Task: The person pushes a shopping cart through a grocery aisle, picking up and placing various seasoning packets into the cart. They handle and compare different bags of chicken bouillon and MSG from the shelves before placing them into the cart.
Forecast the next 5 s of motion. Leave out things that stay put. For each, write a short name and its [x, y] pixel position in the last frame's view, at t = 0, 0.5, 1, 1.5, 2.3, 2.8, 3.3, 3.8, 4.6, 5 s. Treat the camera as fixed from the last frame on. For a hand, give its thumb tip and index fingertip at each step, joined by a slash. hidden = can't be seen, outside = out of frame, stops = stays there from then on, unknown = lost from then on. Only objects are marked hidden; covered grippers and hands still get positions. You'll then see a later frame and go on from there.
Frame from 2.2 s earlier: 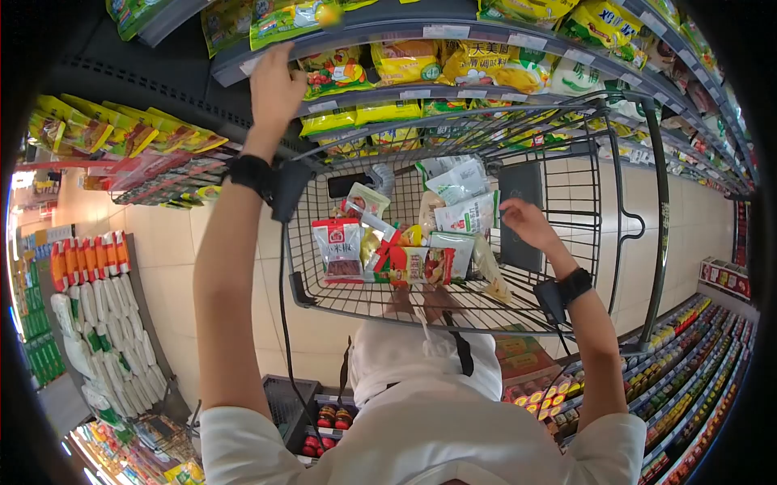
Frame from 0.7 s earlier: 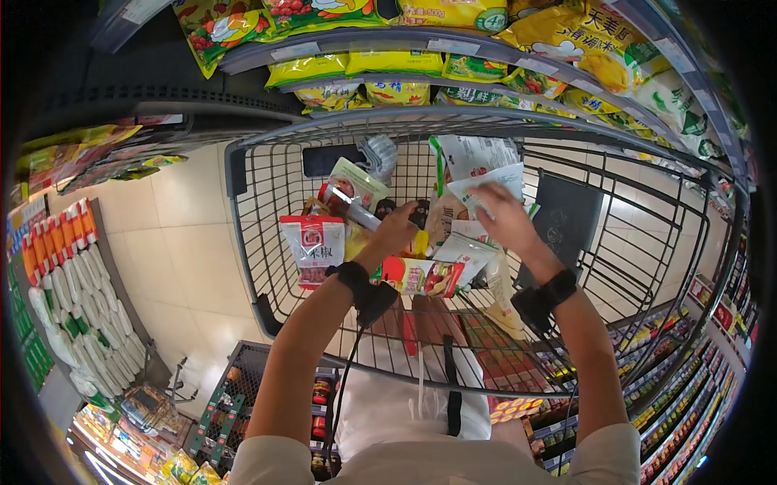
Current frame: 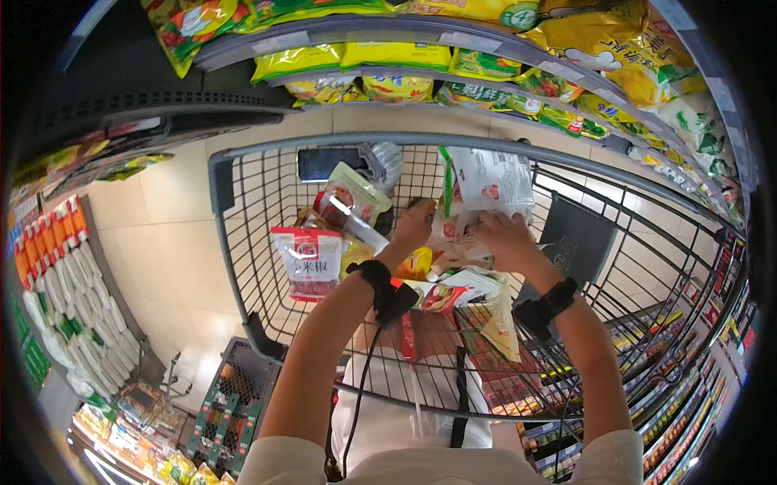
yellow-green pouch with white spout: hidden hidden [450, 203] [450, 203] [450, 203] [450, 203] [456, 221] [502, 225] [499, 481] outside
yellow chicken bouillon bag: hidden hidden hidden hidden [508, 233] [508, 233] [474, 227] [526, 223] outside hidden
large white bag with green edge: [488, 182] [498, 195] [398, 198] [398, 197] [382, 201] stops
white and green spice packet: [476, 286] [476, 286] [476, 286] [476, 286] [498, 310] [500, 318] [500, 318] [500, 318] hidden hidden
clear packet of beige spice: [461, 240] [474, 249] [473, 256] [481, 249] [482, 286] [486, 279] [486, 279] [486, 279] hidden hidden
left hand: [433, 220]/[436, 210] [473, 194]/[460, 182] [365, 213]/[359, 196] [352, 188]/[344, 177] [460, 213]/[445, 193] [467, 269]/[458, 224] [465, 263]/[461, 234] [426, 249]/[408, 227] outside unknown
right hand: [491, 252]/[478, 235] [494, 261]/[481, 243] [496, 261]/[483, 241] [492, 204]/[484, 190] [481, 291]/[481, 283] [493, 244]/[487, 227] [482, 249]/[479, 241] [542, 250]/[548, 244] outside/[530, 467] outside

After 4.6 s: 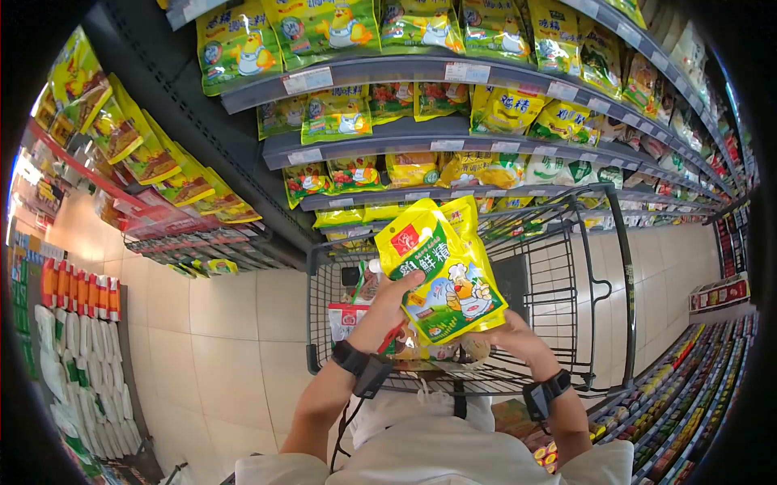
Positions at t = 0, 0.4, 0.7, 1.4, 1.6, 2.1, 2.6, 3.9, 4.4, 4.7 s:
yellow-green pouch with white spout: [437, 273] [460, 296] [486, 283] [473, 277] [491, 269] [485, 289] [503, 208] [612, 221] [574, 202] [575, 183]
yellow chicken bouillon bag: [471, 249] [521, 281] [563, 265] [560, 261] [581, 262] [557, 290] [588, 274] [651, 300] [624, 307] [645, 284]
left hand: [423, 275]/[420, 254] [461, 302]/[448, 263] [449, 274]/[435, 232] unknown
right hand: [486, 339]/[478, 310] [500, 308]/[483, 276] [540, 292]/[528, 263] [526, 290]/[518, 260] [542, 288]/[535, 257] [535, 299]/[523, 279] [608, 269]/[604, 255] [692, 251]/[668, 255] [647, 253]/[628, 265] [673, 233]/[653, 238]

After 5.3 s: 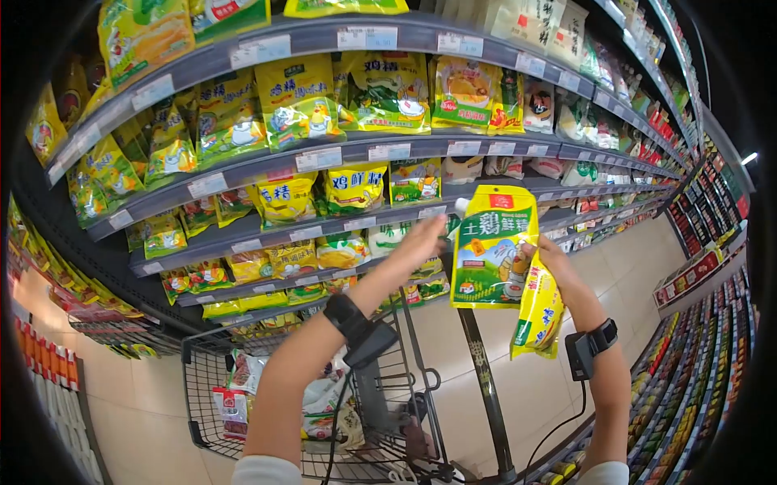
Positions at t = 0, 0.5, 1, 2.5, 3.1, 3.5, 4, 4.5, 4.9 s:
yellow-green pouch with white spout: [494, 247] [505, 248] [506, 246] [462, 185] [443, 167] [426, 163] [453, 170] [440, 171] [440, 171]
yellow chicken bouillon bag: [540, 309] [533, 294] [531, 292] [490, 227] [468, 212] [473, 215] [482, 223] [470, 226] [470, 215]
yellow-green seasoning pouch: [415, 182] [419, 178] [425, 176] [420, 173] [432, 179] [440, 183] [440, 183] hidden hidden
left hand: [443, 218]/[442, 221] [414, 198]/[401, 185] [418, 185]/[410, 173] [409, 176]/[396, 160] [429, 185]/[421, 183] [419, 179]/[408, 184] [431, 177]/[425, 165] [422, 186]/[411, 182] [422, 186]/[407, 187]
right hand: [524, 246]/[518, 243] [527, 245]/[523, 244] [528, 247]/[523, 245] [479, 188]/[476, 184] [464, 172]/[458, 168] [494, 167]/[470, 169] [506, 163]/[467, 166] [463, 184]/[452, 184] [459, 174]/[458, 175]

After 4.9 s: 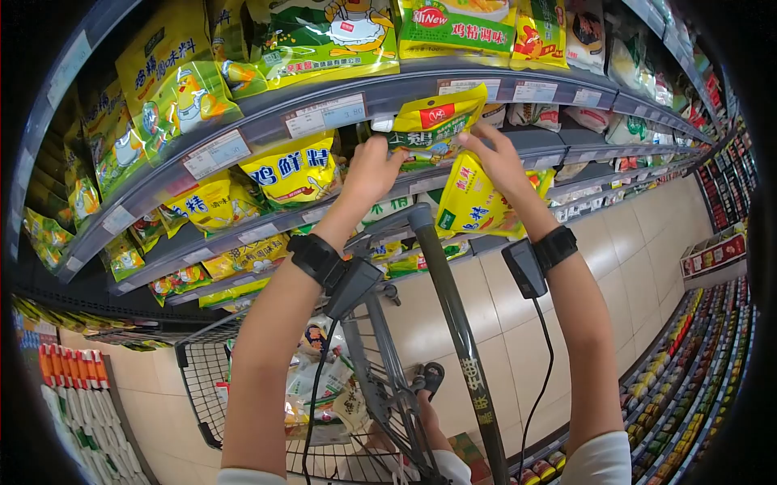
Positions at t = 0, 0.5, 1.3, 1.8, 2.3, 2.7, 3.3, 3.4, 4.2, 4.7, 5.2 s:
grey wire shopping cart: [338, 382] [338, 382] [338, 382] [338, 382] [338, 382] [338, 382] [338, 382] [338, 382] [319, 395] [338, 428] [415, 444]
yellow-green pouch with white spout: [435, 127] [432, 141] [420, 140] [419, 140] [405, 146] stops
yellow chicken bouillon bag: [483, 198] [484, 204] [482, 200] [486, 200] [569, 354] outside outside outside [183, 452] [238, 452] [261, 474]
left hand: [406, 154]/[384, 156] [439, 150]/[421, 147] [405, 109]/[386, 104] [403, 148]/[366, 133] [536, 436]/[542, 332] outside outside outside [176, 456]/[182, 449] [227, 454]/[239, 448] [252, 475]/[259, 468]
right hand: [465, 132]/[465, 133] [459, 139]/[454, 154] [450, 142]/[453, 154] [489, 133]/[489, 146] [691, 236]/[655, 228] outside outside outside [490, 431]/[513, 418] [527, 449]/[542, 447] [457, 455]/[473, 440]

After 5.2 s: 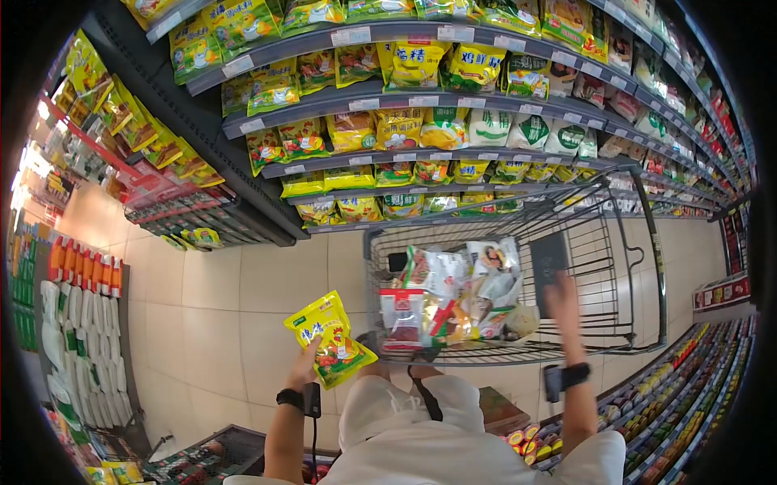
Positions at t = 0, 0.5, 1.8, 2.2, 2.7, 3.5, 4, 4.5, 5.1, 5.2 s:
grey wire shopping cart: [516, 279] [559, 286] [589, 298] stops
yellow chicken bouillon bag: [329, 339] [272, 286] [295, 159] [311, 129] [324, 118] [325, 140] [328, 142] [394, 144] [396, 125] [398, 126]
yellow chicken bouillon bag: [357, 65] [357, 65] [357, 65] [357, 65] [357, 65] [357, 65] [357, 65] [353, 74] [336, 73] [317, 78]
left hand: [319, 338]/[326, 335] [257, 285]/[265, 282] [266, 142]/[280, 147] [228, 59]/[219, 40] [257, 42]/[246, 13] [286, 150]/[303, 143] [290, 152]/[304, 149] [343, 75]/[340, 79] [323, 68]/[324, 70] [311, 78]/[314, 79]
right hand: [550, 290]/[561, 275] [445, 312]/[457, 305] [323, 152]/[323, 136] [300, 127]/[308, 119] [312, 115]/[322, 107] [334, 130]/[331, 134] [334, 131]/[331, 134] [395, 140]/[399, 141] [404, 117]/[404, 117] [405, 117]/[403, 116]

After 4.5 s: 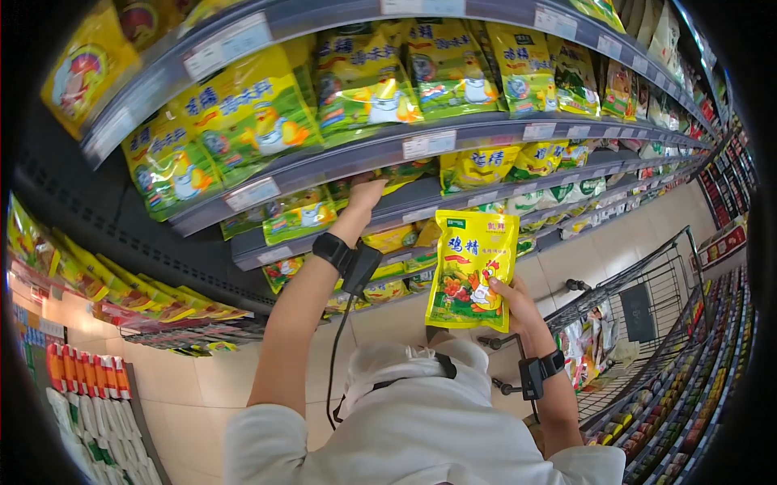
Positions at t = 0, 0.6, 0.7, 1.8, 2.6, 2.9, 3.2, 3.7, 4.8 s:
yellow chicken bouillon bag: [474, 269] [466, 243] [468, 243] [401, 192] [395, 190] [404, 186] stops
yellow chicken bouillon bag: [403, 177] [393, 186] [382, 207] [380, 197] hidden hidden hidden hidden hidden
green-yellow duckling seasoning bag: [299, 215] [299, 215] [299, 215] [299, 215] [286, 219] [302, 217] [294, 216] [280, 223] [300, 215]
left hand: [389, 179]/[380, 179] [372, 179]/[365, 175] [369, 204]/[364, 197] [386, 176]/[382, 174] [342, 186]/[326, 176] [277, 202]/[273, 198] [276, 209]/[270, 197] [236, 201]/[224, 195] [283, 222]/[256, 224]
right hand: [493, 281]/[487, 273] [491, 246]/[483, 238] [492, 244]/[482, 236] [403, 165]/[404, 155] [411, 177]/[412, 154] [325, 207]/[326, 185] [307, 204]/[305, 183] [292, 205]/[298, 186] [420, 282]/[420, 265]

